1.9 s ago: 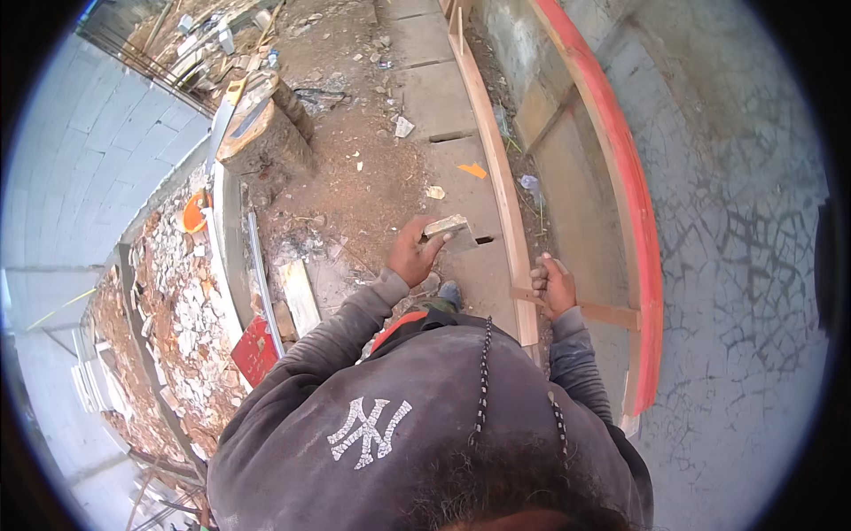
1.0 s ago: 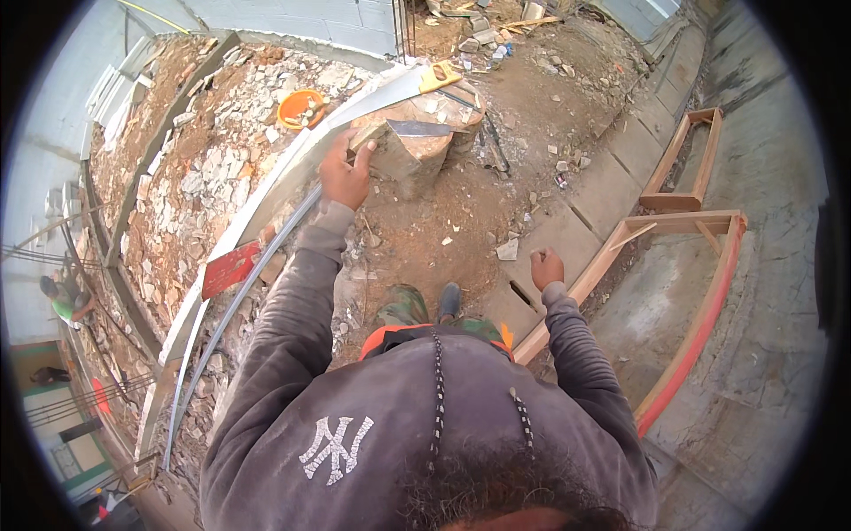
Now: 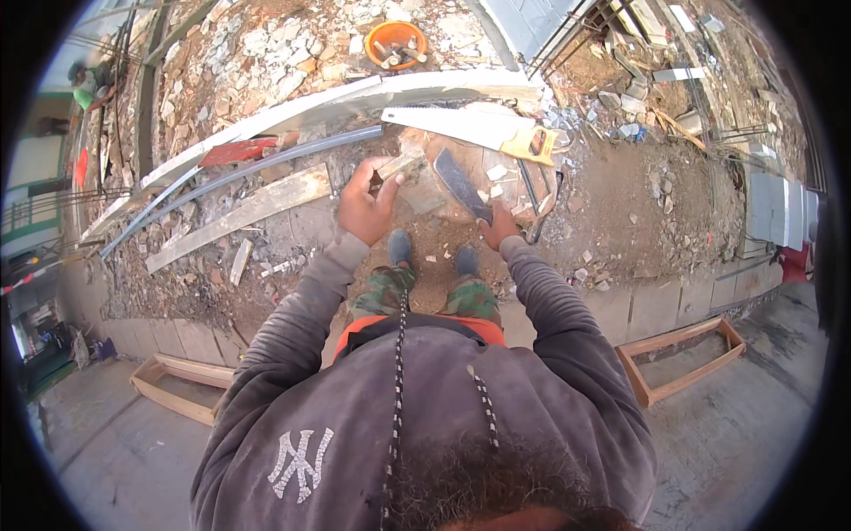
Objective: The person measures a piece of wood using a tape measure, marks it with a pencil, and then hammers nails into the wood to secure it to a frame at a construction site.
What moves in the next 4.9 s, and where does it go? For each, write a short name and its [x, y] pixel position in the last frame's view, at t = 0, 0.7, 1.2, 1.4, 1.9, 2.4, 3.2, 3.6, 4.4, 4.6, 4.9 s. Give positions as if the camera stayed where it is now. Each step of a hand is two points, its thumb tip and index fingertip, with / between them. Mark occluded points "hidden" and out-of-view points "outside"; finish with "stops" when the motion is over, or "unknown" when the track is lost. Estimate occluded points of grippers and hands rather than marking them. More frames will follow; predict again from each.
short wooden plank: [407, 170] [431, 173] [423, 170] [423, 172] [425, 171] [424, 171] [425, 161] [434, 162] [430, 160] [440, 158] [429, 159]
dark-bladed machete: [463, 187] [465, 135] [439, 135] [432, 142] [454, 119] [436, 141] [456, 123] [496, 116] [463, 86] [451, 141] [466, 96]
left hand: [403, 177]/[396, 160] [433, 184]/[422, 170] [424, 186]/[413, 171] [425, 185]/[415, 170] [426, 184]/[414, 174] [425, 183]/[414, 171] [425, 178]/[414, 161] [424, 185]/[412, 171] stops
right hand: [486, 219]/[494, 203] [483, 195]/[483, 195] [467, 194]/[473, 194] [462, 191]/[468, 187] [475, 182]/[476, 174] [464, 187]/[467, 186] [466, 179]/[471, 188] [480, 170]/[479, 177] [474, 158]/[470, 163] [464, 178]/[472, 180] [473, 166]/[470, 166]

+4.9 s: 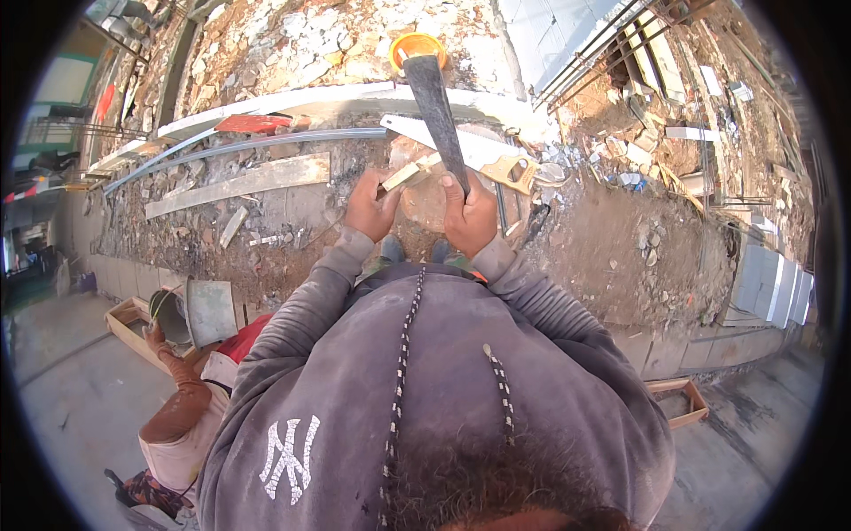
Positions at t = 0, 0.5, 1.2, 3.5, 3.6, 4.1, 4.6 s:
dark-bladed machete: [437, 123] [420, 125] [425, 150] [433, 159] [430, 160] [426, 170] [429, 173]
right hand: [441, 185]/[443, 185] [438, 180]/[438, 188] [441, 189]/[443, 191] [440, 193]/[445, 203] [440, 193]/[446, 204] [443, 193]/[448, 198] [441, 206]/[448, 214]

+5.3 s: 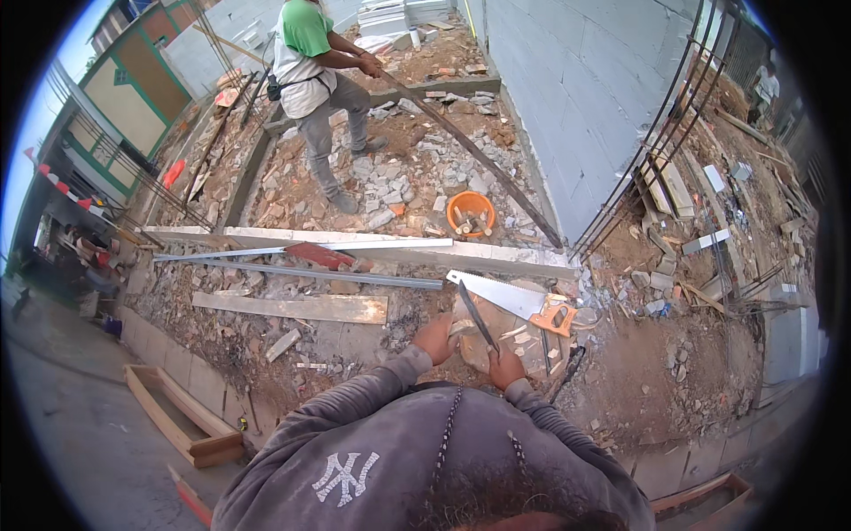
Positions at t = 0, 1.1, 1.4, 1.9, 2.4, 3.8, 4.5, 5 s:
short wooden plank: [461, 327] [478, 322] [470, 323] [460, 324] [451, 320] [456, 312] stops
dark-bladed machete: [477, 317] [489, 313] [481, 319] [493, 325] [490, 335] [495, 330] stops
left hand: [458, 337]/[453, 323] [474, 332]/[465, 323] [467, 330]/[460, 320] [447, 330]/[437, 318] [441, 325]/[425, 316] [449, 315]/[436, 309] [453, 310]/[441, 305] [455, 308]/[442, 304]
right hand: [490, 348]/[494, 352] [496, 344]/[499, 341] [492, 342]/[495, 342] [501, 352]/[506, 356] [505, 356]/[509, 362] [512, 347]/[520, 352] [515, 345]/[520, 350] [518, 342]/[525, 346]

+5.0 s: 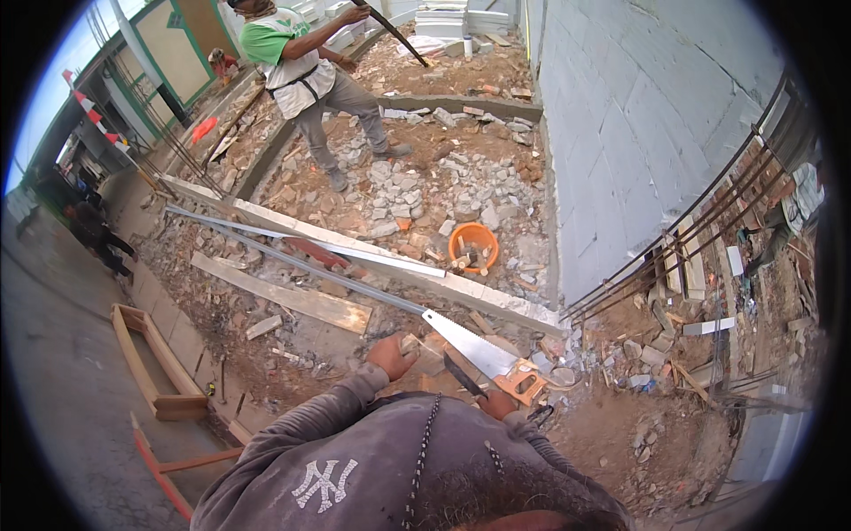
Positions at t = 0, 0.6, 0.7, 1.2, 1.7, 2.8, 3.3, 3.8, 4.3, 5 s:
dark-bladed machete: [463, 377] [469, 377] [468, 379] [467, 377] [462, 374] [464, 365] [471, 353] [447, 339] [444, 345] [440, 346]
right hand: [477, 398]/[484, 402] [475, 397]/[486, 402] [474, 400]/[486, 406] [468, 403]/[473, 410] [465, 400]/[467, 409] [471, 395]/[472, 399] [472, 388]/[471, 386] [447, 378]/[450, 379] stops

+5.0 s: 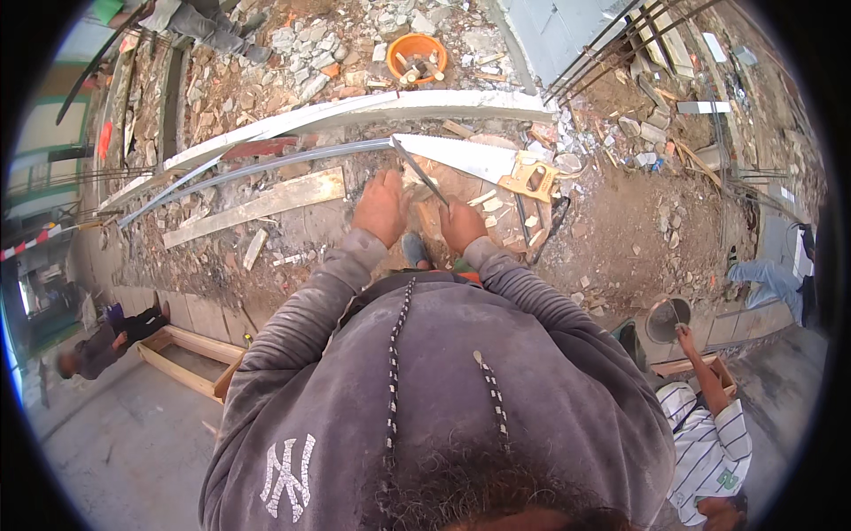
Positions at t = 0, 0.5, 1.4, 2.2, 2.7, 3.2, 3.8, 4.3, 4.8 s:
short wooden plank: [415, 190] [414, 190] [414, 192] [412, 192] [410, 196] [330, 317] [374, 378] [298, 389] [245, 379]
dark-bladed machete: [420, 171] [419, 161] [428, 178] [413, 187] [439, 198] [451, 200] [442, 181] hidden hidden
left hand: [406, 196]/[394, 184] [403, 193]/[391, 179] [406, 197]/[392, 185] [403, 206]/[391, 194] [399, 213]/[388, 201] [330, 350]/[331, 350] [385, 384]/[389, 376] [328, 388]/[323, 404] [267, 382]/[265, 397]
right hand: [440, 203]/[444, 204] [438, 200]/[441, 200] [445, 209]/[450, 212] [445, 220]/[448, 217] [452, 220]/[457, 221] [473, 225]/[476, 205] [442, 200]/[438, 187] [366, 234]/[373, 228] [251, 274]/[257, 270]

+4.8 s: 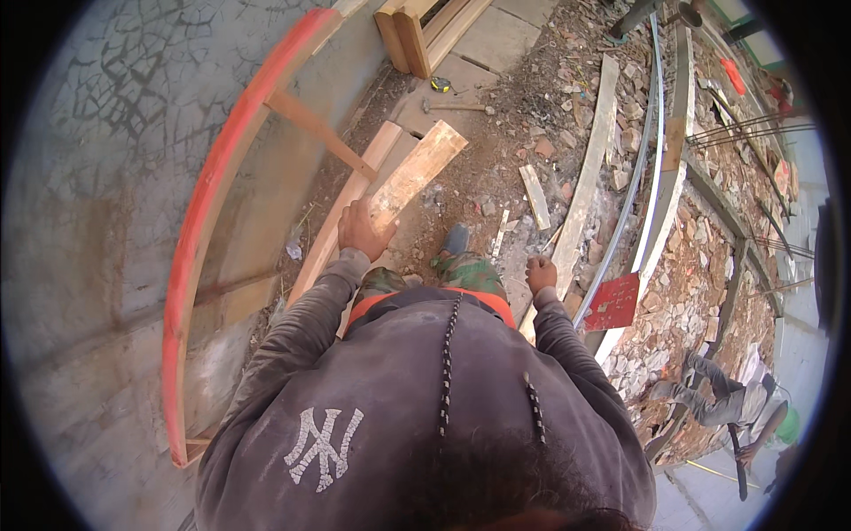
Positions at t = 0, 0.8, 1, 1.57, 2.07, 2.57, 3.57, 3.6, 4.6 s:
short wooden plank: [412, 175] [435, 102] [409, 103] [384, 135] [384, 133] stops
left hand: [392, 227]/[368, 198] [416, 141]/[402, 120] [394, 141]/[382, 125] [376, 160]/[364, 149] [378, 159]/[365, 150] [380, 154]/[363, 144] [372, 135]/[372, 137] [373, 135]/[373, 137] [388, 143]/[388, 144]
right hand: [527, 257]/[524, 260] [474, 89]/[470, 88] [446, 90]/[444, 88] [447, 95]/[446, 86] [433, 94]/[432, 77] [441, 78]/[438, 86] [453, 90]/[444, 89] [453, 88]/[445, 87] [466, 102]/[465, 102]

